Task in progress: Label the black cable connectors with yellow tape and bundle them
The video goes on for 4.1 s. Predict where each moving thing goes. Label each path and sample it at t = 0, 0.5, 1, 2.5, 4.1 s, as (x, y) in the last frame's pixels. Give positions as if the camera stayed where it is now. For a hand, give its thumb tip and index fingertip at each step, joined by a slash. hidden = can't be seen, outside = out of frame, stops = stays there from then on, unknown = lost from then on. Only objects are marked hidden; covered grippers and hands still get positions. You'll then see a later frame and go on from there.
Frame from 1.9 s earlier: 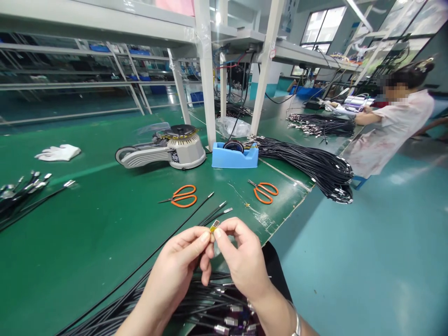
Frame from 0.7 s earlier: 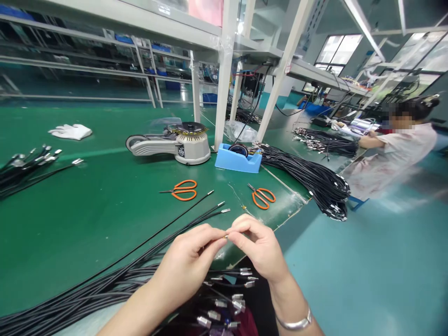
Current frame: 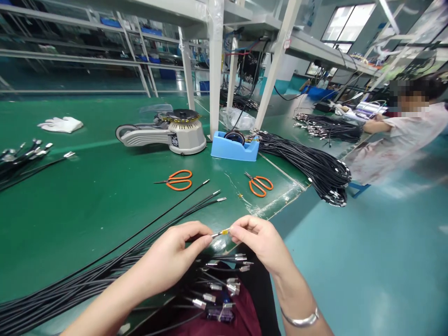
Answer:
black cable with metal connector: (216, 235) (221, 234) (222, 233) (209, 242) hidden
black cable with metal connector: (158, 235) (158, 235) (158, 235) (214, 200) hidden
left hand: (214, 236)/(216, 245) (224, 233)/(220, 247) (228, 232)/(222, 247) (212, 204)/(214, 204) unknown
right hand: (230, 229)/(231, 233) (233, 228)/(235, 236) (233, 228)/(235, 236) (243, 227)/(240, 237) (198, 123)/(198, 129)

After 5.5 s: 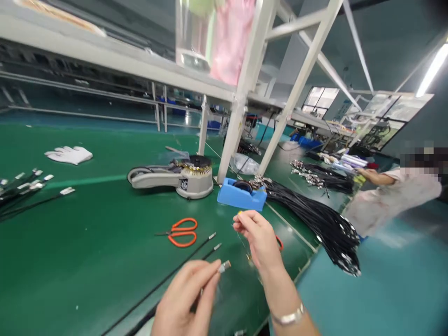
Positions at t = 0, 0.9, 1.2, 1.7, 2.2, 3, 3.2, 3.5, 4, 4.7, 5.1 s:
black cable with metal connector: (220, 270) (234, 294) (233, 294) (234, 292) (234, 292) (237, 289) (235, 285) (228, 282) (229, 290) stops
piece of yellow tape: (237, 216) (244, 297) (242, 295) (243, 296) (241, 297) (242, 296) (240, 295) (237, 292) stops
left hand: (217, 285)/(226, 272) (232, 312)/(243, 310) (231, 314)/(243, 312) (231, 312)/(243, 305) (231, 313)/(242, 307) (230, 314)/(243, 302) (231, 310)/(242, 295) (229, 298)/(233, 295) (228, 304)/(235, 294) (234, 301)/(231, 310) (235, 299)/(230, 309)
right hand: (239, 217)/(239, 222) (247, 303)/(249, 325) (247, 304)/(247, 323) (246, 305)/(246, 325) (246, 308)/(246, 327) (245, 306)/(246, 326) (244, 304)/(241, 316) (247, 304)/(232, 304) (241, 310)/(242, 301) (248, 305)/(241, 313) (247, 305)/(244, 316)

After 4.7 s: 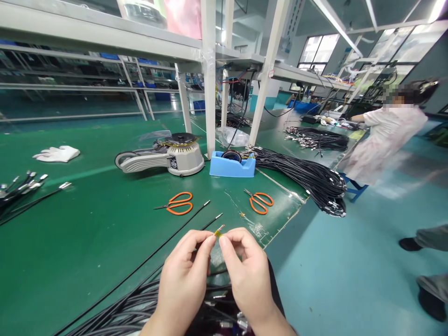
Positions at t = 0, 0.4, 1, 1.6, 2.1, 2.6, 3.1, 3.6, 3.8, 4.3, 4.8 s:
black cable with metal connector: (214, 235) (214, 237) (213, 238) (223, 264) (247, 252) (234, 259) (243, 258) (248, 262) (248, 265) (205, 276) (205, 276)
black cable with metal connector: (137, 268) (137, 268) (137, 268) (137, 268) (137, 268) (137, 268) (137, 268) (137, 268) (137, 268) (203, 205) (200, 207)
piece of yellow tape: (218, 234) (217, 233) (217, 234) (225, 264) (248, 252) (246, 252) (251, 257) hidden hidden hidden hidden
left hand: (214, 239)/(214, 247) (215, 238)/(214, 246) (217, 240)/(216, 256) (227, 267)/(223, 284) (249, 255)/(246, 271) (236, 267)/(237, 269) (255, 260)/(245, 282) (253, 263)/(245, 285) (253, 269)/(247, 291) (205, 209)/(204, 210) (203, 206)/(205, 218)
right hand: (225, 239)/(221, 246) (225, 239)/(222, 247) (224, 239)/(222, 248) (230, 261)/(225, 264) (250, 249)/(253, 257) (252, 249)/(257, 257) (256, 253)/(260, 262) (256, 258)/(259, 268) (253, 264)/(257, 273) (267, 246)/(262, 249) (202, 203)/(203, 208)

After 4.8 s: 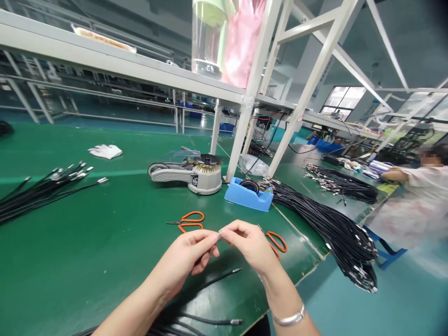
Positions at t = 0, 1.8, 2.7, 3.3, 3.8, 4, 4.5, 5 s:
black cable with metal connector: (218, 236) (212, 238) (223, 260) (230, 271) (228, 271) (228, 272) (230, 270) (231, 267)
piece of yellow tape: hidden (232, 174) (227, 265) (236, 277) (232, 275) stops
left hand: (222, 237)/(220, 251) (214, 243)/(217, 244) (224, 268)/(221, 264) (228, 277)/(231, 271) (221, 282)/(229, 286) (221, 283)/(230, 286) (221, 284)/(234, 284) (220, 283)/(234, 276)
right hand: (221, 233)/(220, 238) (229, 174)/(229, 180) (228, 266)/(229, 272) (239, 283)/(240, 293) (233, 280)/(233, 289) (233, 282)/(232, 291) (234, 281)/(232, 290) (232, 279)/(230, 284)

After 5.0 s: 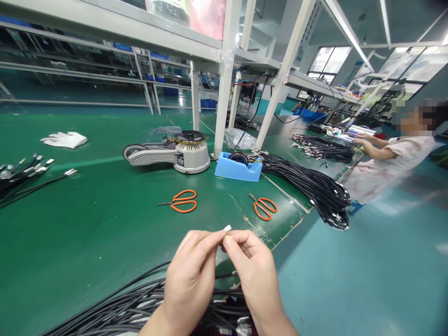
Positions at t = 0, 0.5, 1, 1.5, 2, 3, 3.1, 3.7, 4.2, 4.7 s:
black cable with metal connector: (225, 231) (221, 234) (218, 235) (217, 234) (217, 238) (239, 245) (241, 254) (232, 267) (242, 266) (247, 268)
piece of yellow tape: (226, 235) (226, 235) (222, 232) (221, 232) (221, 235) hidden hidden (246, 263) (249, 266) hidden
left hand: (215, 246)/(228, 237) (220, 240)/(222, 242) (221, 235)/(216, 247) (222, 234)/(218, 252) (222, 238)/(217, 260) (242, 252)/(237, 263) (247, 258)/(241, 274) (231, 268)/(230, 280) (246, 265)/(241, 282) (250, 269)/(249, 283)
right hand: (226, 240)/(225, 245) (228, 240)/(225, 241) (226, 237)/(222, 241) (225, 236)/(221, 241) (225, 238)/(222, 245) (245, 247)/(248, 252) (246, 257)/(245, 257) (252, 258)/(254, 264) (255, 263)/(256, 270) (254, 264)/(254, 271)

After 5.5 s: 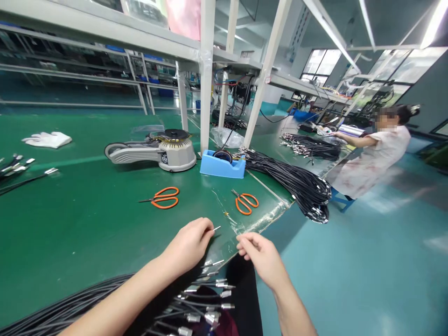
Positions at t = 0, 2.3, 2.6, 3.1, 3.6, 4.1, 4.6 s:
black cable with metal connector: (212, 231) (133, 200) (134, 201) (188, 221) (188, 228) (185, 225) (183, 225)
piece of yellow tape: hidden (178, 144) (185, 165) (211, 236) (202, 237) (199, 234) (199, 234)
left hand: (215, 231)/(216, 236) (164, 219)/(177, 221) (164, 217)/(177, 219) (198, 233)/(202, 233) (194, 243)/(199, 243) (188, 244)/(198, 243) (189, 245)/(199, 241)
right hand: (237, 239)/(234, 242) (179, 139)/(180, 141) (191, 156)/(191, 161) (210, 236)/(210, 241) (202, 240)/(201, 247) (197, 238)/(199, 245) (196, 238)/(198, 245)

